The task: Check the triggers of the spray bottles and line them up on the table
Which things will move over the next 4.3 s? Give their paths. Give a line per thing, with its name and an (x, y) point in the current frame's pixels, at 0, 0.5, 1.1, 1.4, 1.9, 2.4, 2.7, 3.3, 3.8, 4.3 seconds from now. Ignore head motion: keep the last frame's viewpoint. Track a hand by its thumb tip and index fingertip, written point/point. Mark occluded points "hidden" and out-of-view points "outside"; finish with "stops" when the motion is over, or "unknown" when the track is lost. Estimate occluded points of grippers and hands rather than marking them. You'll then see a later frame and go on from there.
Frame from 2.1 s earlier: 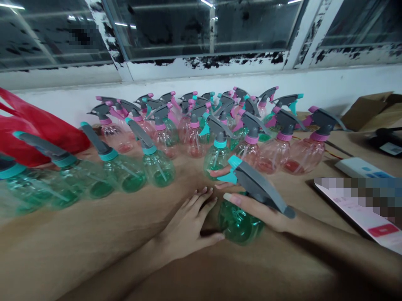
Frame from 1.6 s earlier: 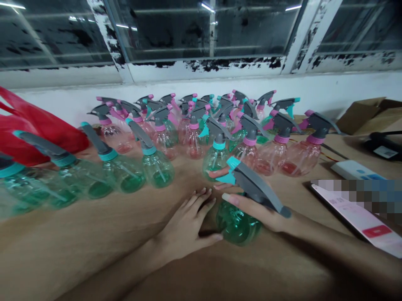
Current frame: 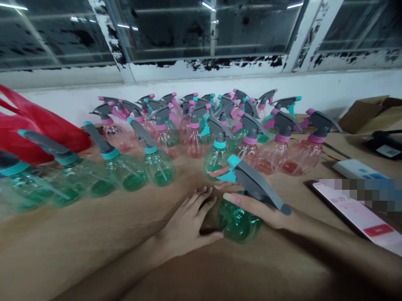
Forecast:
right hand: (225, 200)/(218, 179) (227, 194)/(223, 189) (227, 200)/(218, 177) (227, 199)/(217, 177) (228, 200)/(219, 178) (227, 198)/(219, 178) (227, 197)/(221, 181) (226, 198)/(222, 185) (227, 199)/(220, 180) (228, 198)/(219, 180)

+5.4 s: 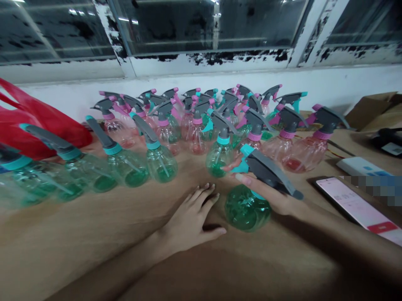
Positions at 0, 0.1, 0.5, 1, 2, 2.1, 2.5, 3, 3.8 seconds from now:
green spray bottle with teal and grey trigger: (251, 196) (251, 197) (252, 199) (226, 198) (189, 157) (189, 156) stops
green spray bottle with teal and grey trigger: (220, 150) (220, 150) (220, 150) (220, 150) (218, 151) (219, 151) (223, 160) (239, 205) (252, 199)
left hand: (226, 233)/(218, 196) (225, 233)/(218, 195) (228, 231)/(222, 193) (238, 227)/(218, 185) (191, 166)/(180, 151) (191, 164)/(181, 148) (200, 175)/(193, 152) (244, 228)/(232, 187) (256, 224)/(244, 181)

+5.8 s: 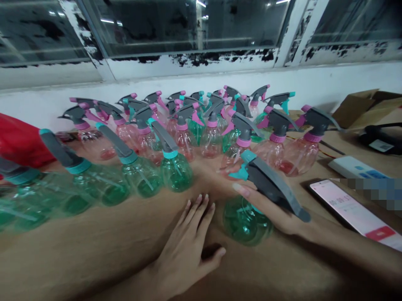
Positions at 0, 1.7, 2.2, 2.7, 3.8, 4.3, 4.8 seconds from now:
right hand: (236, 188)/(231, 179) (236, 193)/(224, 171) (237, 193)/(226, 174) (237, 191)/(223, 185) (238, 191)/(229, 186) (239, 194)/(228, 174) (237, 195)/(228, 175)

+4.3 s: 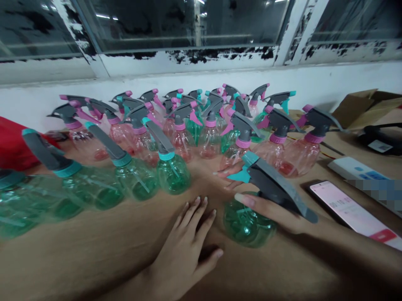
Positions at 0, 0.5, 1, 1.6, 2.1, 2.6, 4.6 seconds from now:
right hand: (239, 200)/(227, 179) (236, 201)/(227, 179) (240, 205)/(223, 178) (239, 194)/(234, 195) (240, 201)/(224, 184) (244, 196)/(229, 189) (248, 190)/(234, 191)

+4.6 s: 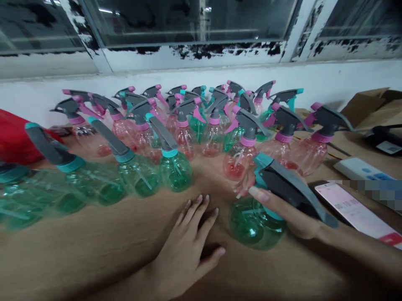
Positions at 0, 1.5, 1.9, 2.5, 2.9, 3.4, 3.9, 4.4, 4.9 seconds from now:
green spray bottle with teal and grey trigger: (261, 212) (259, 209) (259, 209) (259, 209) (259, 209) (259, 210) (263, 212) (238, 190) (211, 161)
right hand: (252, 188)/(238, 190) (251, 193)/(230, 183) unknown

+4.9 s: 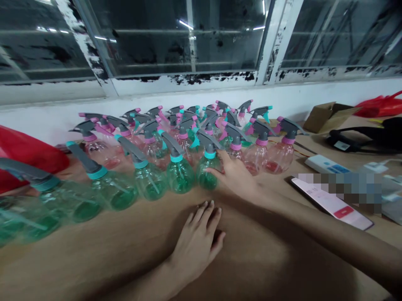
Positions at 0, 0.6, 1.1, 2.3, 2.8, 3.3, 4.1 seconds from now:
pink spray bottle with pink and grey trigger: (235, 151) (235, 151) (243, 151) (286, 190) (267, 186) (246, 182) (247, 178)
left hand: (220, 232)/(220, 212) (217, 231)/(219, 211) (234, 213)/(233, 197) (233, 213)/(231, 197) (224, 219)/(223, 203) stops
right hand: (206, 169)/(215, 154) (226, 161)/(227, 148) (231, 155)/(238, 145) (261, 179)/(256, 154) unknown

